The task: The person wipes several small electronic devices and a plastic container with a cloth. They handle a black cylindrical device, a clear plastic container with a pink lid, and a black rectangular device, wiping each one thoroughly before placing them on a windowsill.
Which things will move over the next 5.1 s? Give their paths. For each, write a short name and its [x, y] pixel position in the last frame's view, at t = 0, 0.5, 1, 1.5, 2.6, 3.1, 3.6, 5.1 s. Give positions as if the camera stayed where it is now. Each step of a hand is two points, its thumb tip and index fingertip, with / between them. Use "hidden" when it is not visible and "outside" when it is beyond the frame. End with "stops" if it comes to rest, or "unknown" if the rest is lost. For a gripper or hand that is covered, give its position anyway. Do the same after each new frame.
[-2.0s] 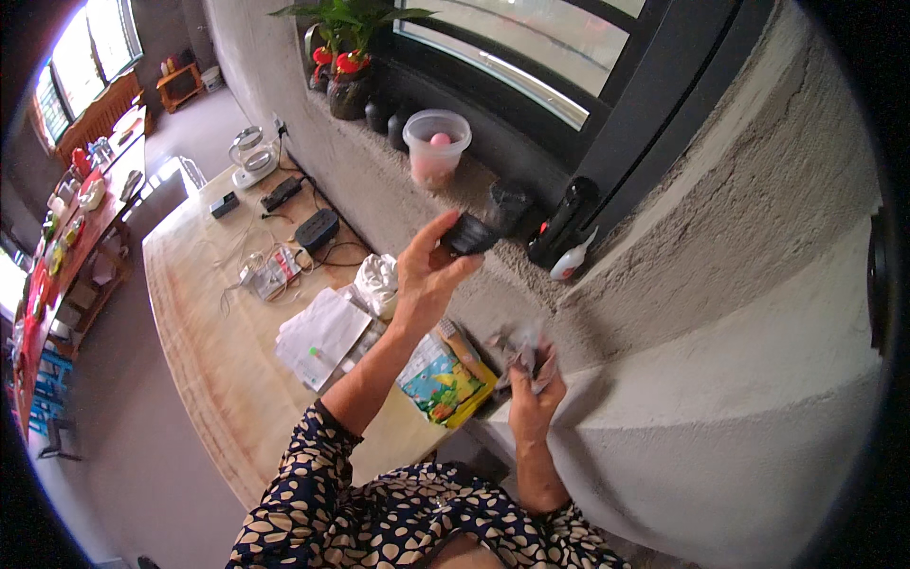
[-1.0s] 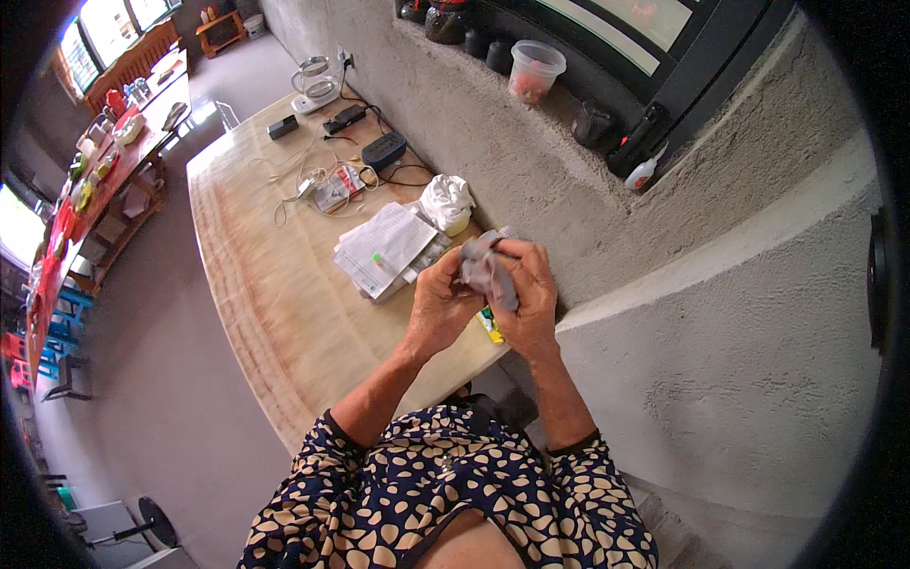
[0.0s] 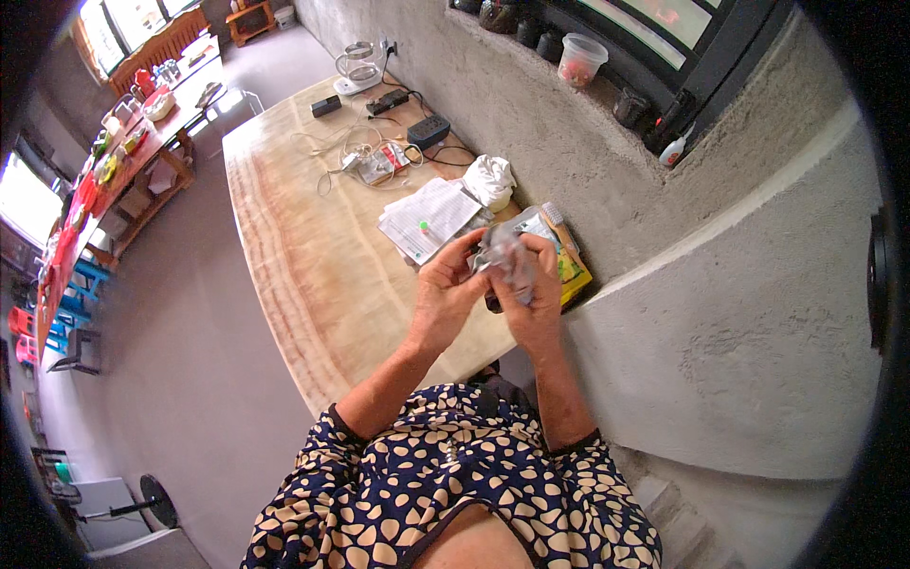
small black rectangular device: [487, 240] [479, 246] [483, 255] hidden [471, 260] [475, 241] hidden [503, 270]
gray patterned cloth: [506, 260] [513, 270] [504, 274] [492, 247] [496, 301] [477, 299] [486, 254] [547, 268]
left hand: [491, 269]/[484, 233] [478, 257]/[489, 235] [471, 249]/[486, 232] [469, 249]/[490, 231] [446, 251]/[471, 257] [467, 250]/[483, 246] [460, 252]/[485, 247] [494, 284]/[491, 260]
right hand: [505, 268]/[512, 246] [502, 269]/[512, 260] [499, 273]/[510, 256] [495, 253]/[508, 230] [489, 307]/[492, 285] [477, 306]/[482, 285] [473, 294]/[505, 252] [547, 257]/[554, 241]

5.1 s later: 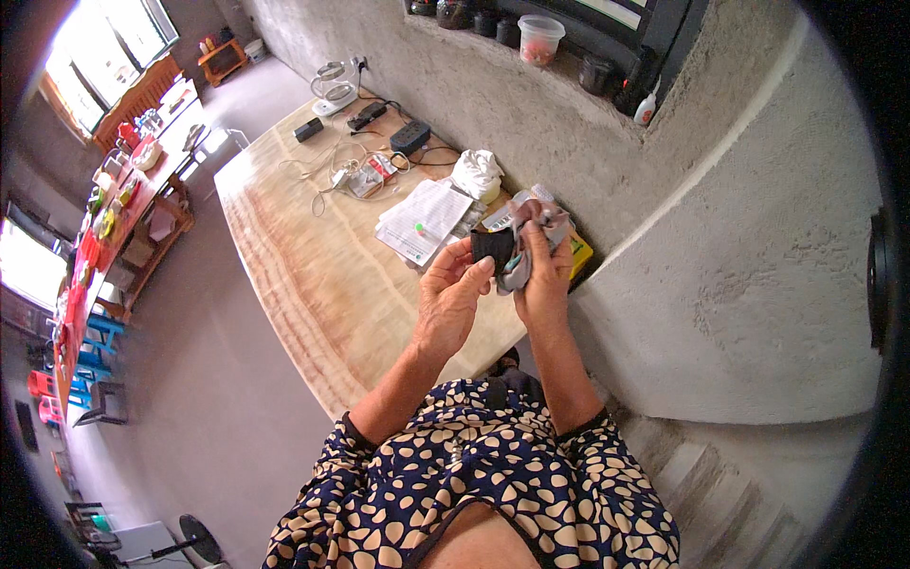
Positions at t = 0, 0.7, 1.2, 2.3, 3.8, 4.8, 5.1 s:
small black rectangular device: [491, 248] [484, 263] hidden [495, 256] [474, 229] [470, 249] [481, 252]
gray patterned cloth: [533, 239] [514, 239] [482, 265] [527, 227] [500, 251] [510, 246] [513, 259]
left hand: [483, 262]/[478, 241] [491, 273]/[483, 251] [489, 281]/[479, 259] [492, 264]/[493, 244] [456, 240]/[473, 235] [474, 256]/[468, 237] [473, 257]/[476, 238]
right hand: [532, 228]/[536, 212] [516, 242]/[521, 229] [491, 259]/[494, 234] [534, 221]/[541, 205] [485, 260]/[496, 235] [509, 239]/[507, 225] [505, 253]/[513, 237]

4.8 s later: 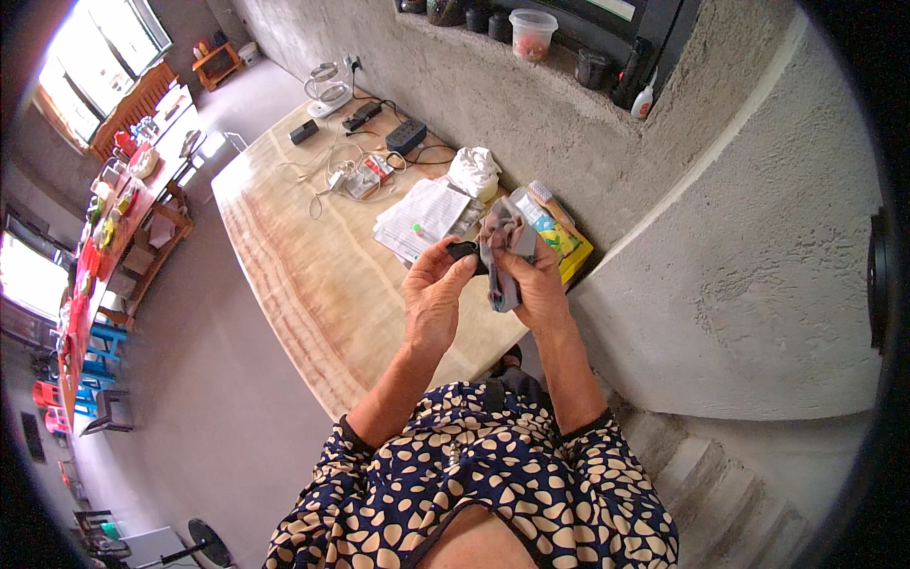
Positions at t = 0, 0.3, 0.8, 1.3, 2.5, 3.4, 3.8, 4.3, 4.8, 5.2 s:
small black rectangular device: [464, 253] [475, 256] [467, 254] [460, 270] [486, 195] [544, 75] [548, 67] [548, 64] stops
gray patterned cloth: [503, 249] [508, 263] [528, 242] [486, 280] [499, 228] [601, 211] [608, 221] [604, 233] stops
left hand: [467, 261]/[461, 241] [467, 262]/[470, 241] [451, 255]/[471, 238] [447, 260]/[455, 248] [484, 213]/[480, 203] [544, 86]/[530, 84] [547, 75]/[533, 74] [550, 72]/[535, 70] [547, 76]/[533, 66] [595, 90]/[571, 62]
right hand: [503, 243]/[500, 228] [499, 256]/[507, 239] [528, 231]/[530, 213] [488, 265]/[475, 261] [499, 211]/[486, 205] [600, 208]/[590, 202] [609, 216]/[600, 210] [604, 227]/[595, 223] stops

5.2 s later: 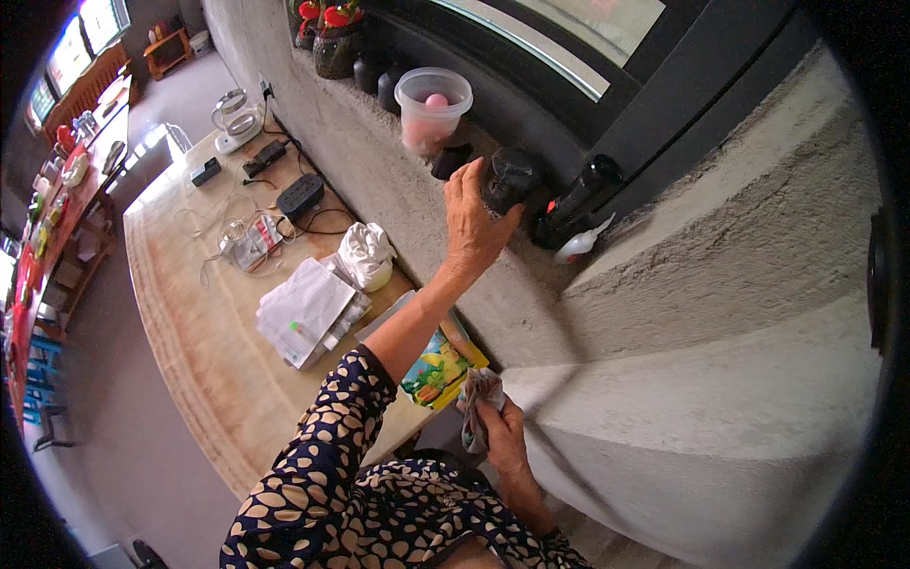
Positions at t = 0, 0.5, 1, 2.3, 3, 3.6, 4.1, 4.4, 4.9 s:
black cylindrical container: [508, 181] [459, 241] hidden [308, 485] [316, 509] [290, 529] [275, 512] [257, 510] [268, 519]
gray patterned cloth: [479, 401] [485, 402] [383, 408] [301, 500] [361, 479] [355, 504] [301, 498] [315, 533] [295, 526]
left hand: [512, 206]/[482, 163] [486, 266]/[441, 222] [432, 426]/[417, 378] [348, 490]/[318, 447] [347, 535]/[325, 466] [323, 554]/[290, 477] [297, 529]/[275, 459] [272, 524]/[254, 458] [300, 537]/[265, 468]
right hand: [478, 400]/[473, 385] [487, 400]/[484, 383] [402, 425]/[389, 393] [313, 509]/[299, 497] [354, 478]/[349, 451] [350, 528]/[369, 476] [323, 517]/[313, 495] [354, 544]/[343, 539] [298, 540]/[301, 519]

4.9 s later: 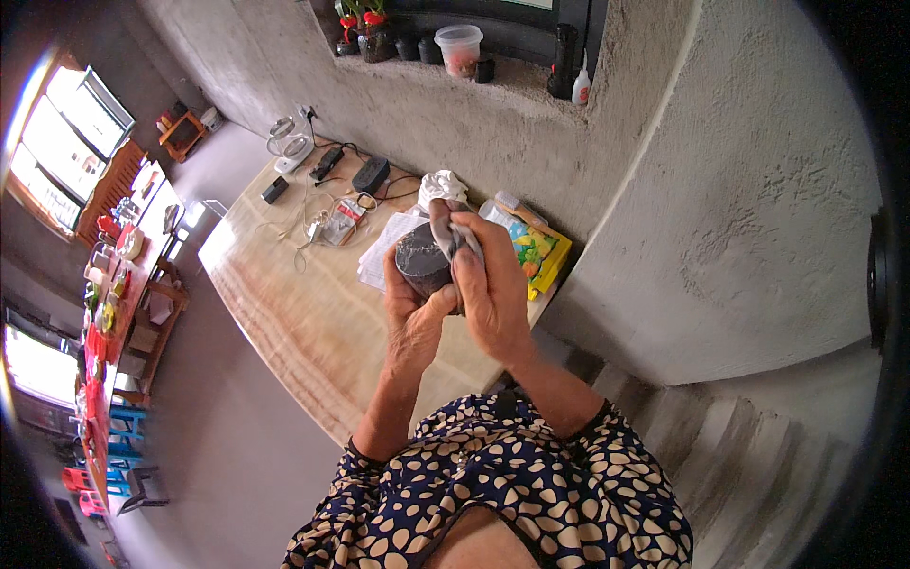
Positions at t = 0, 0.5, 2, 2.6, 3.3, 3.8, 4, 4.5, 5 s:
black cylindrical container: [425, 262] [404, 246] [409, 252] [429, 287] [414, 270] [423, 260] [420, 265] [425, 265] [429, 264]
gray patterned cloth: [455, 235] [443, 253] [434, 246] [421, 259] [447, 257] [460, 254] [447, 259] [460, 284] [454, 316]
left hand: [456, 287]/[416, 236] [428, 270]/[397, 229] [391, 260]/[414, 224] [379, 274]/[400, 246] [376, 267]/[384, 243] [399, 261]/[412, 227] [397, 256]/[417, 226] [442, 286]/[433, 249] [387, 254]/[428, 248]
right hand: [458, 256]/[459, 226] [447, 290]/[448, 252] [450, 260]/[449, 224] [436, 239]/[425, 224] [464, 244]/[446, 244] [478, 251]/[471, 231] [466, 280]/[467, 248] [452, 236]/[438, 242] [469, 322]/[462, 293]

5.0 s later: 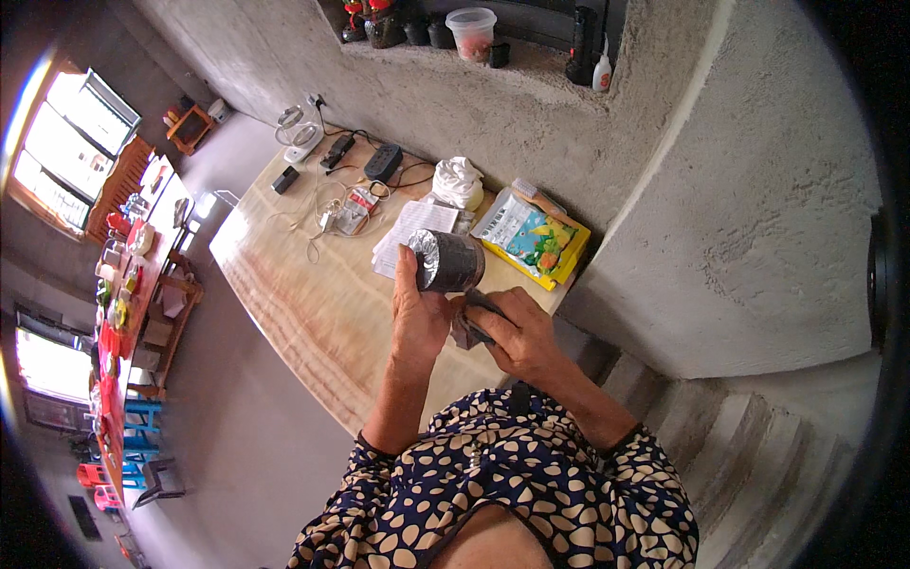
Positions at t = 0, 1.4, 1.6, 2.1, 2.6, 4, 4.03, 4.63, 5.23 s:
black cylindrical container: [446, 262] [470, 259] [487, 282] [516, 305] [543, 326] [492, 269] [491, 270] [478, 277] [462, 276]
gray patterned cloth: [473, 317] [500, 244] [479, 239] [506, 294] [519, 289] [520, 290] [521, 289] [496, 242] [504, 262]
left hand: [403, 251]/[446, 244] [462, 267]/[468, 238] [482, 289]/[480, 247] [523, 331]/[504, 266] [547, 357]/[509, 254] [486, 277]/[484, 252] [484, 276]/[484, 255] [449, 258]/[482, 246] [424, 270]/[482, 258]
right hand: [489, 322]/[482, 293] [507, 263]/[501, 235] [499, 232]/[481, 231] [514, 310]/[509, 301] [525, 279]/[522, 284] [505, 311]/[533, 264] [500, 314]/[530, 267] [494, 264]/[500, 230] [505, 271]/[508, 240]

